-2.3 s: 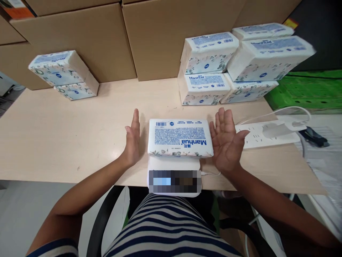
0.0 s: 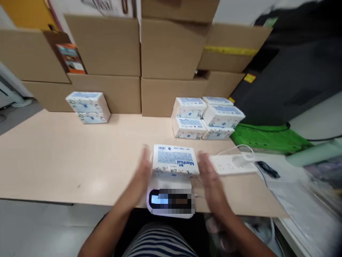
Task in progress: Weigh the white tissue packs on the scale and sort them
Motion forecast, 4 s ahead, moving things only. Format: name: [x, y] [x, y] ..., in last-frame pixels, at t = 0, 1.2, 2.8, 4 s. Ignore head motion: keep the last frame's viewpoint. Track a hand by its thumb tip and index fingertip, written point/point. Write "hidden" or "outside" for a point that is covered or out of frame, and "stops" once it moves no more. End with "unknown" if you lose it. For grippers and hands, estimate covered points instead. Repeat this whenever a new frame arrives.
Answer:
white Manhua tissue pack: [175, 160] [86, 134] [82, 121] [82, 121]
left hand: [144, 165]/[142, 143] [75, 142]/[71, 133] [96, 130]/[100, 120] [168, 118]/[170, 117]
right hand: [211, 171]/[209, 152] [93, 138]/[91, 131] [210, 116]/[202, 115] [215, 120]/[206, 119]

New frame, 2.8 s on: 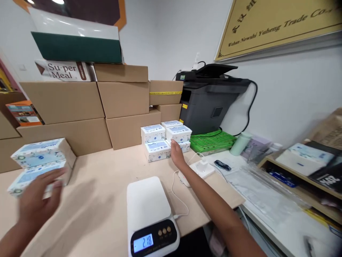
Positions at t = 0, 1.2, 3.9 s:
white Manhua tissue pack: [178, 133] [178, 133] [155, 190]
left hand: [63, 187]/[68, 173] [142, 150]/[144, 148] unknown
right hand: [172, 141]/[168, 140] [177, 143]/[173, 142] [169, 206]/[162, 168]

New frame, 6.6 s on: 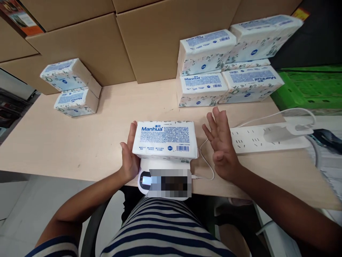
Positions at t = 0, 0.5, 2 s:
white Manhua tissue pack: [165, 141] [165, 141] [62, 99]
left hand: [119, 141]/[134, 121] [91, 135]/[115, 120] [29, 97]/[33, 94]
right hand: [214, 161]/[222, 112] [232, 160]/[256, 106] unknown

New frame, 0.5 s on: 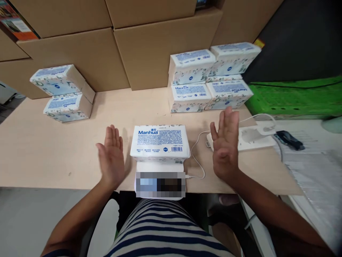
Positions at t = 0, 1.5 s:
white Manhua tissue pack: [160, 143] [54, 103]
left hand: [91, 139]/[113, 125] [18, 101]/[22, 99]

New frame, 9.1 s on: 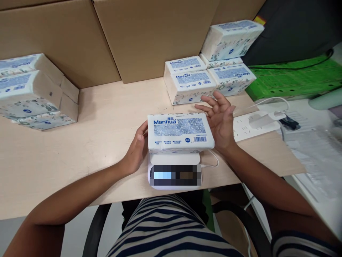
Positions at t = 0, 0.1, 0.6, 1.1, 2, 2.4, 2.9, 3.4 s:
white Manhua tissue pack: hidden [180, 133] [180, 133] [181, 132] [176, 134] [176, 134] [169, 158] [75, 166]
right hand: [233, 107]/[211, 92] [232, 107]/[210, 92] [229, 107]/[209, 93] [230, 109]/[209, 93] [254, 110]/[241, 85] [285, 141]/[302, 122] [196, 196]/[208, 133] [114, 174]/[99, 144]

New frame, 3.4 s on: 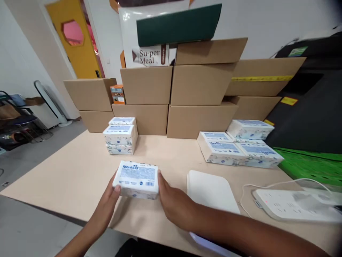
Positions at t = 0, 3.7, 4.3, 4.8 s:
white Manhua tissue pack: [137, 179] [127, 149] stops
white Manhua tissue pack: [223, 153] [214, 145] [215, 145] [239, 144]
right hand: [158, 200]/[154, 169] [238, 140]/[222, 138] [237, 136]/[222, 136] [268, 171]/[256, 140]

